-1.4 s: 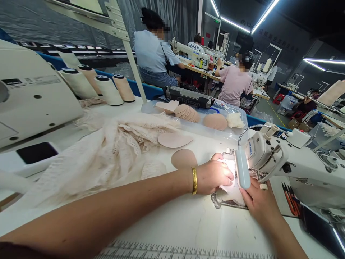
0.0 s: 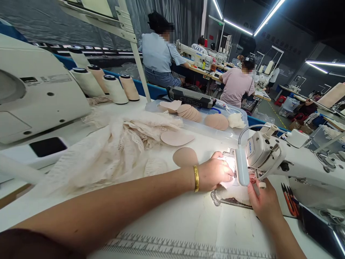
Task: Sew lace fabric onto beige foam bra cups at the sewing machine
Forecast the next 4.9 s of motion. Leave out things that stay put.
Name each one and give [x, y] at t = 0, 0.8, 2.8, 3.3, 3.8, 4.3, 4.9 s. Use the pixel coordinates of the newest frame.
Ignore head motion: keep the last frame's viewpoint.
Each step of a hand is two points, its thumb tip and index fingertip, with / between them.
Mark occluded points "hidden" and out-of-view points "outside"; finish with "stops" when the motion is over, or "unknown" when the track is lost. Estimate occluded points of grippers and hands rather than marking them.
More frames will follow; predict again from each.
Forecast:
beige foam bra cup with lace: [231, 179] [232, 179] [229, 160] stops
sheer cream lace piece: [156, 168] [156, 168] [160, 185] [182, 227] [183, 241] [195, 200] [202, 205]
left hand: [219, 181]/[227, 185] [222, 184]/[223, 185] [144, 179]/[153, 173] [184, 192]/[195, 186] [191, 202]/[202, 173] [198, 169]/[200, 167] [199, 176]/[208, 178]
right hand: [250, 183]/[247, 179] [250, 185]/[247, 182] [204, 240]/[200, 240] [201, 203]/[197, 193] [208, 223]/[205, 216] [223, 196]/[219, 203] [235, 183]/[225, 191]

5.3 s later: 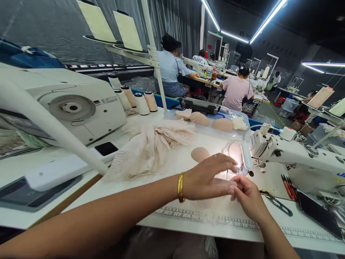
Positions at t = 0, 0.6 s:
sheer cream lace piece: [218, 201] [216, 162]
left hand: [232, 196]/[236, 178] [219, 186]/[215, 188]
right hand: [229, 185]/[230, 187] [234, 181]/[226, 181]

